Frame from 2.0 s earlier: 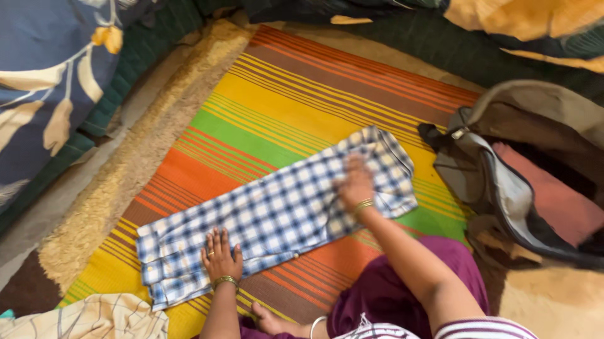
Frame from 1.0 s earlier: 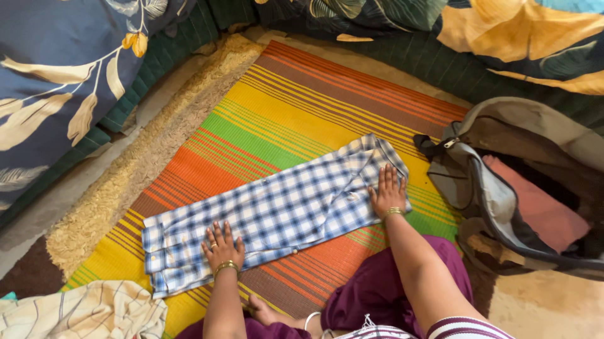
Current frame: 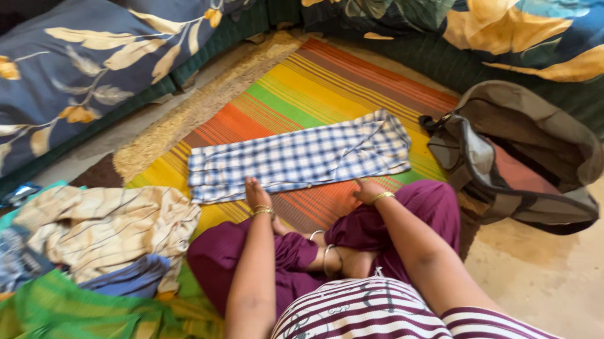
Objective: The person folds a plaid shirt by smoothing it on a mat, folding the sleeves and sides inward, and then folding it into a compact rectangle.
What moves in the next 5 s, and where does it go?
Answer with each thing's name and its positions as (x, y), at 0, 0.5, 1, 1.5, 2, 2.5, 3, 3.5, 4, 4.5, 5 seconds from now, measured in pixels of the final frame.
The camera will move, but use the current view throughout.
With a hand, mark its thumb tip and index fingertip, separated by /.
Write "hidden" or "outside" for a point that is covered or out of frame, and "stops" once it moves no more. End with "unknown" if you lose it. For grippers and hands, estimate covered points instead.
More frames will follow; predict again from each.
blue and white plaid shirt: (302, 158) (302, 158) (302, 158) (300, 167) (300, 160) (322, 151) (328, 154) (323, 154) (321, 150) (328, 141) (330, 141)
left hand: (252, 175)/(247, 173) (255, 179)/(262, 175) (268, 177)/(274, 174) (269, 187)/(284, 198) (254, 181)/(251, 197) (220, 181)/(215, 195) (202, 161)/(204, 169) (213, 168)/(204, 171) (210, 156)/(204, 152) (292, 149)/(285, 134) (253, 139)/(242, 132)
right hand: (353, 194)/(355, 176) (333, 178)/(341, 178) (352, 153)/(357, 145) (393, 138)/(406, 134) (397, 146)/(406, 147) (415, 128)/(421, 123) (359, 136)/(364, 130) (305, 162)/(312, 149) (303, 163)/(310, 150) stops

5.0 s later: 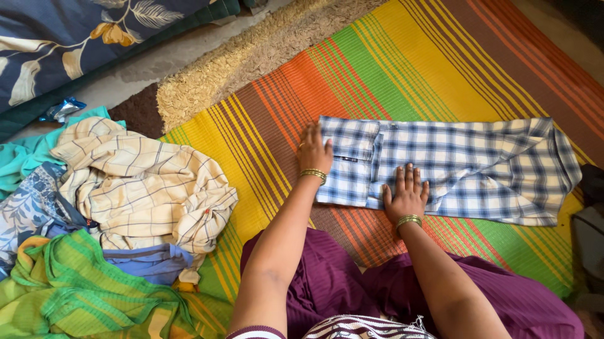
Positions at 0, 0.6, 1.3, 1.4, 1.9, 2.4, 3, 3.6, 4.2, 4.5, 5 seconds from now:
blue and white plaid shirt: (442, 169) (443, 168) (449, 171) (451, 172) (466, 170) (466, 170) (466, 170) (466, 170) (466, 170) (466, 170) (460, 158)
left hand: (332, 140)/(319, 124) (335, 149)/(314, 135) (360, 165)/(345, 144) (363, 170)/(349, 148) (354, 174)/(350, 148) (362, 173)/(350, 149) (368, 190)/(336, 171) (365, 201)/(326, 183) (351, 197)/(319, 192) (351, 184)/(328, 174) (356, 148)/(330, 135)
right hand: (387, 186)/(401, 167) (382, 167)/(388, 162) (388, 166)/(399, 163) (388, 168)/(405, 161) (350, 176)/(359, 154) (363, 172)/(387, 153) (412, 197)/(442, 182) (509, 206)/(514, 198) (498, 219)/(503, 217) (483, 218)/(484, 221) (568, 167)/(589, 202)

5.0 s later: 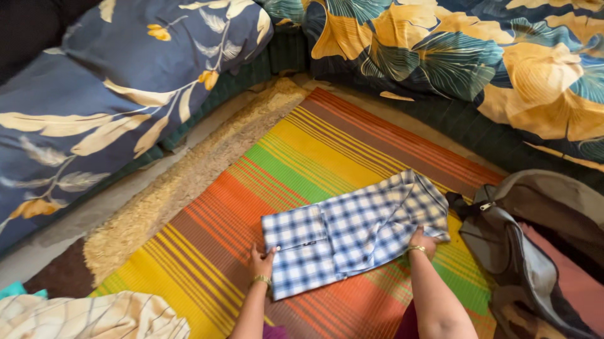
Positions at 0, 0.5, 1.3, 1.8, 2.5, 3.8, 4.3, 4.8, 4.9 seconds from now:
blue and white plaid shirt: (355, 233) (328, 207) (313, 211) stops
left hand: (276, 247)/(251, 242) (276, 231)/(262, 242) (313, 293)/(316, 291) (297, 282)/(288, 274) (301, 281)/(282, 277) (336, 315)/(335, 288) (332, 295)/(331, 269) (333, 301)/(334, 274) (334, 301)/(334, 273)
right hand: (420, 220)/(445, 240) (369, 161)/(385, 161) (336, 266)/(341, 251) (322, 274)/(324, 263) (318, 258)/(318, 249) (293, 282)/(303, 252) (277, 251)/(288, 227) (269, 240)/(288, 214) (268, 240)/(287, 214)

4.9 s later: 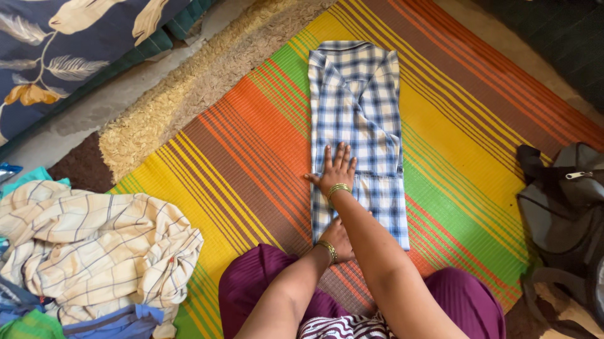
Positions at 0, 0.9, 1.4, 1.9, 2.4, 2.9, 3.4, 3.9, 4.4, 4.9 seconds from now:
left hand: (367, 249)/(372, 220) (370, 243)/(372, 215) (367, 252)/(366, 224) (364, 251)/(365, 224) (364, 251)/(365, 224) (356, 240)/(362, 215) (365, 254)/(367, 223) stops
right hand: (303, 172)/(328, 144) (368, 224)/(376, 202) (367, 213)/(381, 190) (366, 186)/(383, 164) (363, 181)/(382, 163) (320, 224)/(322, 199) (314, 201)/(316, 178) (317, 178)/(326, 154) (357, 192)/(364, 192) (354, 198)/(359, 199)

